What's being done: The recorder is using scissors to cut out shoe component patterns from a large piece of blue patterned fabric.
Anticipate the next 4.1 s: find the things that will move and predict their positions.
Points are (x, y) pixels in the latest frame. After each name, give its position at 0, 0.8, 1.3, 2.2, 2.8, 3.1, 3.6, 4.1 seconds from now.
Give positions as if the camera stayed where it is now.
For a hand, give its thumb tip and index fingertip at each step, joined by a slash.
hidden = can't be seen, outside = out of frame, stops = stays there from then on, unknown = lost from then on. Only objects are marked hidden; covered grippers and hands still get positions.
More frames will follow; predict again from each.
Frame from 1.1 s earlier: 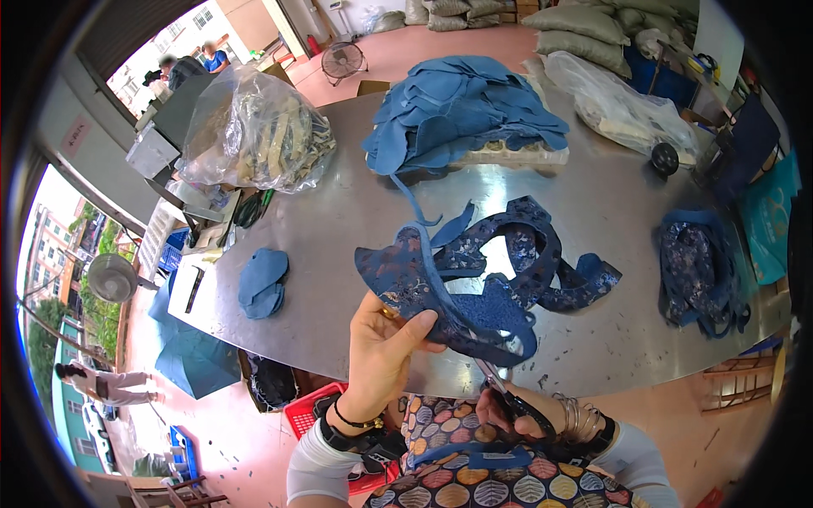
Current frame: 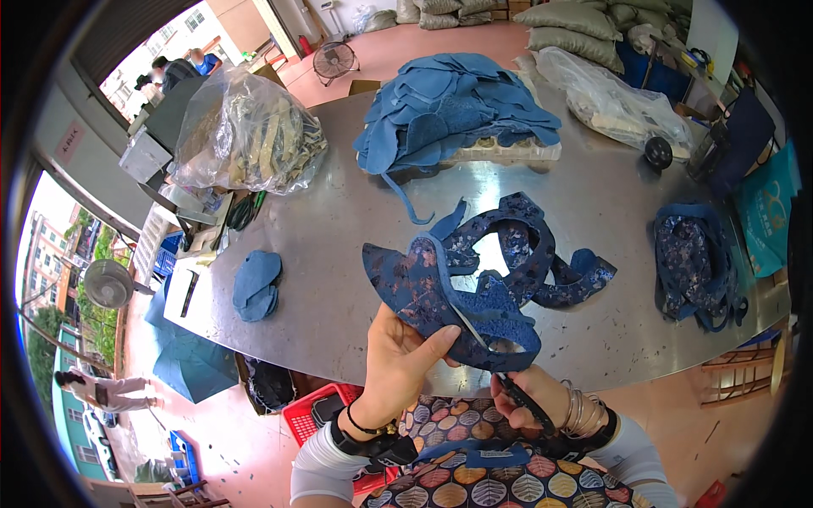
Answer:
blue patterned fabric shoe piece: hidden (443, 304) (450, 307) (449, 313) (447, 319) (446, 318) (446, 317) (449, 329)
right hand: (509, 430)/(492, 393) (498, 421)/(495, 395) (519, 425)/(485, 386) (518, 421)/(488, 397) (525, 420)/(473, 382) (519, 423)/(475, 367) (514, 419)/(491, 395) (521, 420)/(477, 379)

